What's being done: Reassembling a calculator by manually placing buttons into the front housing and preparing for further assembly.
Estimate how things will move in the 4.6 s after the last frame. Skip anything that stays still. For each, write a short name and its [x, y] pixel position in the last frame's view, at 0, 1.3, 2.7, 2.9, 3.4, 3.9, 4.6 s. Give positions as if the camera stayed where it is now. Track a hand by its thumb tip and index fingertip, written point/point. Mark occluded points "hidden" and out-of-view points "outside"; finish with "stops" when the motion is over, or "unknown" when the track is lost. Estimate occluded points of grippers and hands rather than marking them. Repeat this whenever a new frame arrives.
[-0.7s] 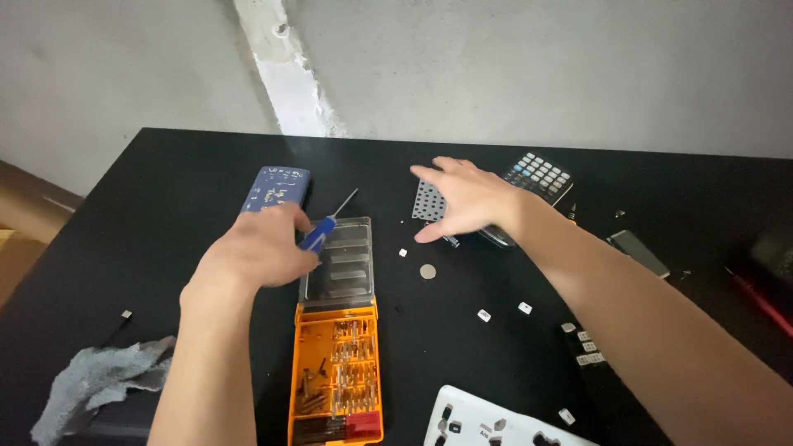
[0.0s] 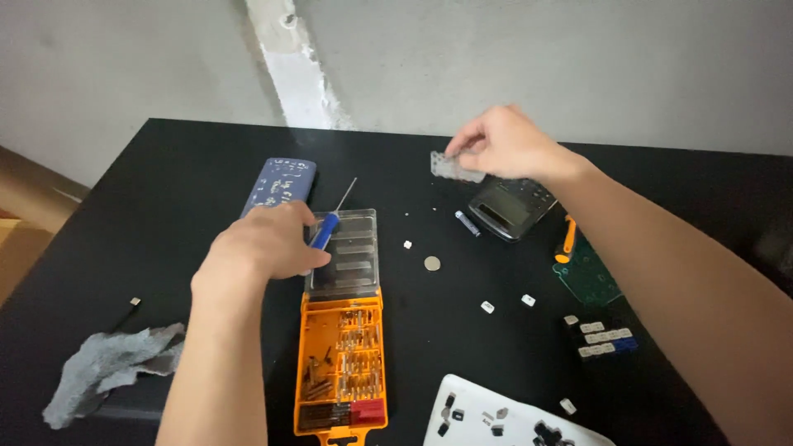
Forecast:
gray rubber keypad membrane: [456, 167] [363, 217] [420, 247] [420, 247] [420, 247] [420, 247] hidden
red wire with spring contact: hidden hidden [640, 348] [651, 372] [639, 384] [620, 340] [557, 284]
blue-handled screwdriver: [330, 223] [427, 218] [427, 218] [427, 218] [427, 218] [427, 218] hidden
left hand: [321, 260]/[308, 223] [332, 223]/[332, 228] [606, 343]/[621, 333] [620, 386]/[653, 378] [614, 396]/[628, 378] [549, 347]/[577, 335] [474, 246]/[475, 223]
right hand: [463, 160]/[449, 153] [438, 234]/[417, 197] [586, 348]/[574, 308] [605, 362]/[620, 337] [638, 383]/[658, 342] [662, 341]/[686, 306] [621, 365]/[633, 308]

